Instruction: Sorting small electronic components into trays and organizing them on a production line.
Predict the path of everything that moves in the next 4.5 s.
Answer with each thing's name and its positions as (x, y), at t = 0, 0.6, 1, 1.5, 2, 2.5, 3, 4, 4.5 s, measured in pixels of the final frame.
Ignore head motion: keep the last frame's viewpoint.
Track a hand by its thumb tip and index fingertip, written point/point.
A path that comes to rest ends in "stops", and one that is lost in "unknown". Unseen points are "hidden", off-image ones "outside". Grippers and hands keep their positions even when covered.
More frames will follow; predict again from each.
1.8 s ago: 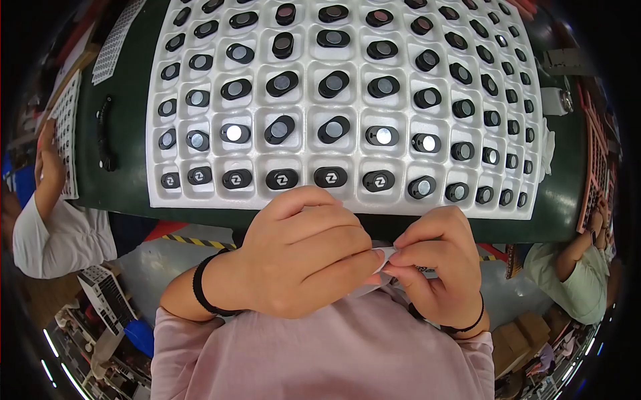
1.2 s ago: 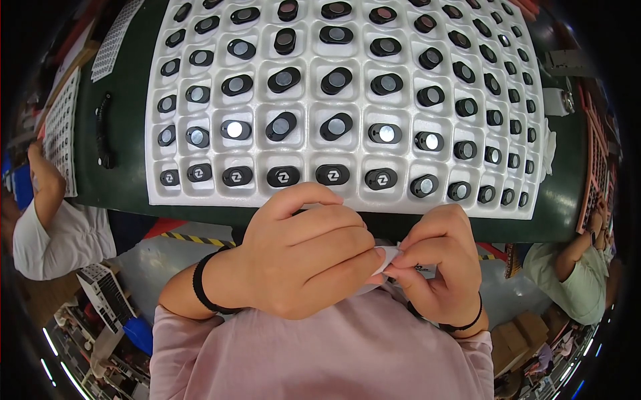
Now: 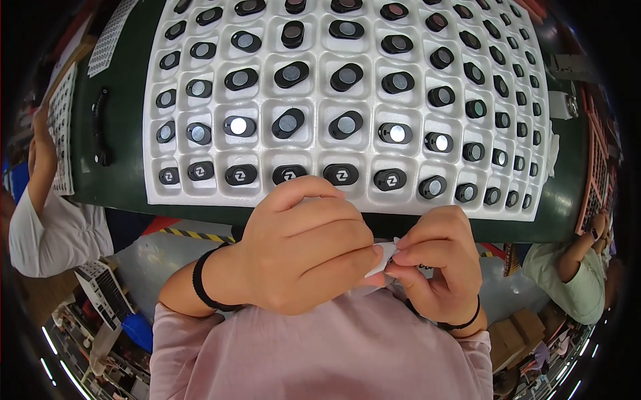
white strip of logo stickers: (384, 260) (367, 265) (367, 267) (378, 267) (382, 285) (395, 315) (408, 310) (449, 277) (441, 261)
round black logo sticker: hidden hidden hidden hidden hidden (401, 295) (424, 288) (485, 211) (461, 191)
left hand: (376, 280)/(371, 249) (360, 279)/(349, 257) (360, 276)/(354, 255) (353, 264)/(358, 256) (370, 281)/(383, 265) (392, 294)/(396, 289) (403, 288)/(406, 284) (403, 269)/(404, 258) (404, 247)/(403, 241)
right hand: (384, 267)/(402, 255) (376, 273)/(374, 257) (376, 269)/(371, 255) (384, 267)/(381, 247) (399, 275)/(400, 262) (408, 300)/(418, 299) (422, 298)/(443, 293) (496, 220)/(507, 213) (476, 194)/(484, 191)

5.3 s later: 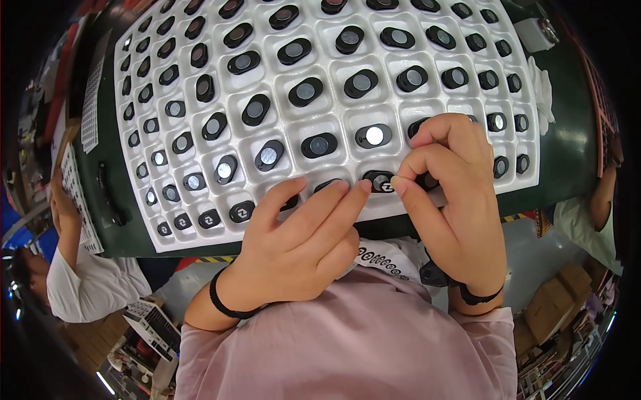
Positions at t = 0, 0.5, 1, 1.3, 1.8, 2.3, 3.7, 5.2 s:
white strip of logo stickers: (386, 260) (381, 261) (381, 262) (380, 261) (380, 262) (383, 261) (378, 282) (431, 247)
round black logo sticker: (387, 186) (381, 187) (379, 187) (379, 186) (379, 186) (380, 185) (371, 194) (371, 194)
left hand: (334, 236)/(332, 244) (334, 238)/(331, 247) (336, 236)/(333, 245) (338, 236)/(333, 244) (340, 236)/(330, 246) (346, 238)/(335, 241) (355, 271)/(365, 262) (372, 256)/(378, 241)
right hand: (410, 183)/(417, 178) (406, 188)/(412, 183) (404, 188)/(409, 183) (402, 186)/(409, 182) (401, 187)/(409, 181) (400, 186)/(407, 182) (380, 276)/(395, 273) (462, 229)/(474, 218)

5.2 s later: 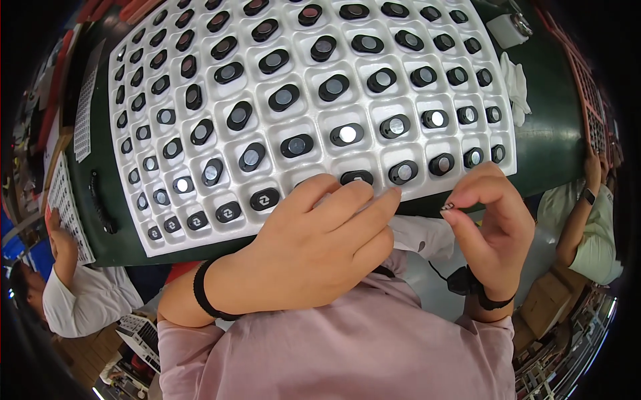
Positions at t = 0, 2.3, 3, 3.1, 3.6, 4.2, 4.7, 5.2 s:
white strip of logo stickers: (416, 236) (415, 222) (411, 224) (408, 224) (400, 221) (377, 244) (345, 255) (329, 263)
round black logo sticker: (448, 206) (402, 174) stops
left hand: (359, 249)/(363, 233) (368, 231)/(363, 233) (367, 229)/(361, 232) (365, 230)/(358, 233) (361, 229)/(355, 228) (345, 240)/(354, 235) (322, 252)/(320, 250) (318, 267)/(316, 258)
right hand: (445, 217)/(455, 204) (416, 185)/(412, 168) (434, 208)/(436, 201) (436, 219)/(438, 219) (425, 222)/(426, 224) (387, 250)/(392, 227) (362, 255)/(367, 242) (336, 259)/(340, 246)

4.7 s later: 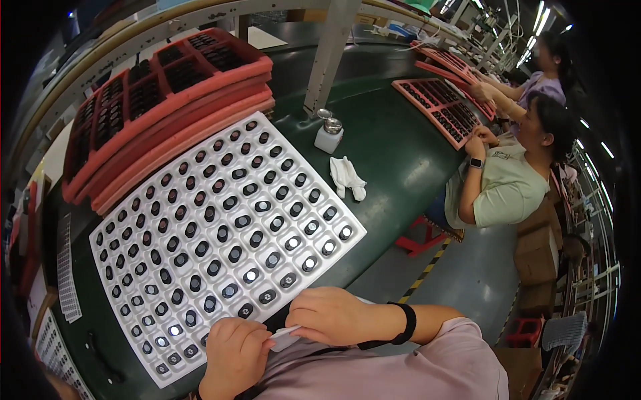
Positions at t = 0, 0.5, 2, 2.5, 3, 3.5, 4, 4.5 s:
white strip of logo stickers: (284, 337) (280, 345) (278, 356) (278, 362) (283, 360) (286, 354) (206, 240) (197, 247)
left hand: (271, 341)/(266, 338) (274, 352)/(268, 345) (248, 364)/(240, 358) (256, 373)/(243, 362) unknown
right hand: (297, 334)/(292, 324) (284, 344)/(280, 335) (305, 353)/(281, 336) (307, 353)/(291, 342) (308, 350)/(297, 341) (316, 350)/(295, 329) (469, 127)/(455, 121) (458, 137)/(449, 132)

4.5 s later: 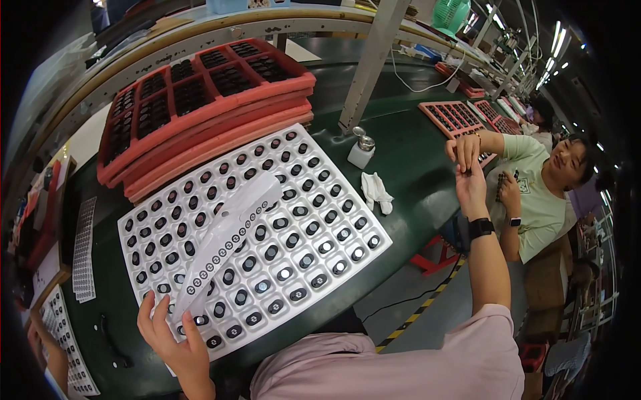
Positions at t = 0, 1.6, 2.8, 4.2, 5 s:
round black plastic component: (467, 171) (262, 334) (178, 343) outside outside
left hand: (182, 316)/(164, 300) (281, 345)/(254, 315) (184, 351)/(171, 334) outside outside
right hand: (478, 158)/(469, 152) (278, 335)/(247, 314) (198, 295)/(162, 250) unknown

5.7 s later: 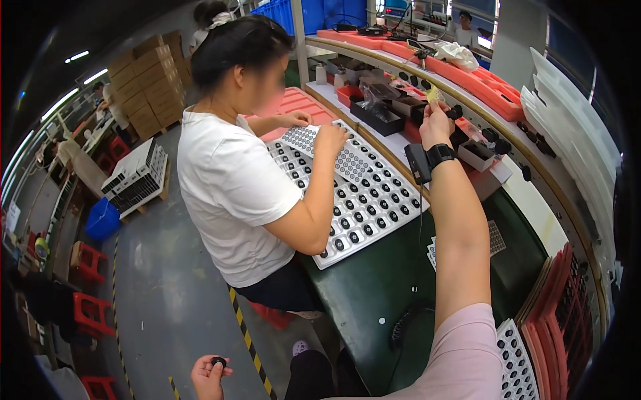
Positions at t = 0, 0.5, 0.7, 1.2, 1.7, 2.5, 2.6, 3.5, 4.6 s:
round black plastic component: (217, 362) (222, 361) (241, 346) (365, 219) (408, 148) hidden hidden hidden hidden
left hand: (215, 362)/(213, 357) (219, 360)/(217, 355) (241, 347)/(239, 338) (356, 211)/(367, 209) (405, 142)/(410, 140) (423, 121)/(424, 125) (430, 121)/(431, 126) (438, 118)/(442, 119) (436, 118)/(442, 122)
right hand: (432, 99)/(439, 100) (432, 99)/(436, 98) (433, 102)/(440, 107) (413, 136)/(420, 136) (437, 116)/(442, 114) (456, 100)/(456, 94) (449, 104)/(450, 99) (444, 109)/(443, 105) (449, 107)/(448, 100)

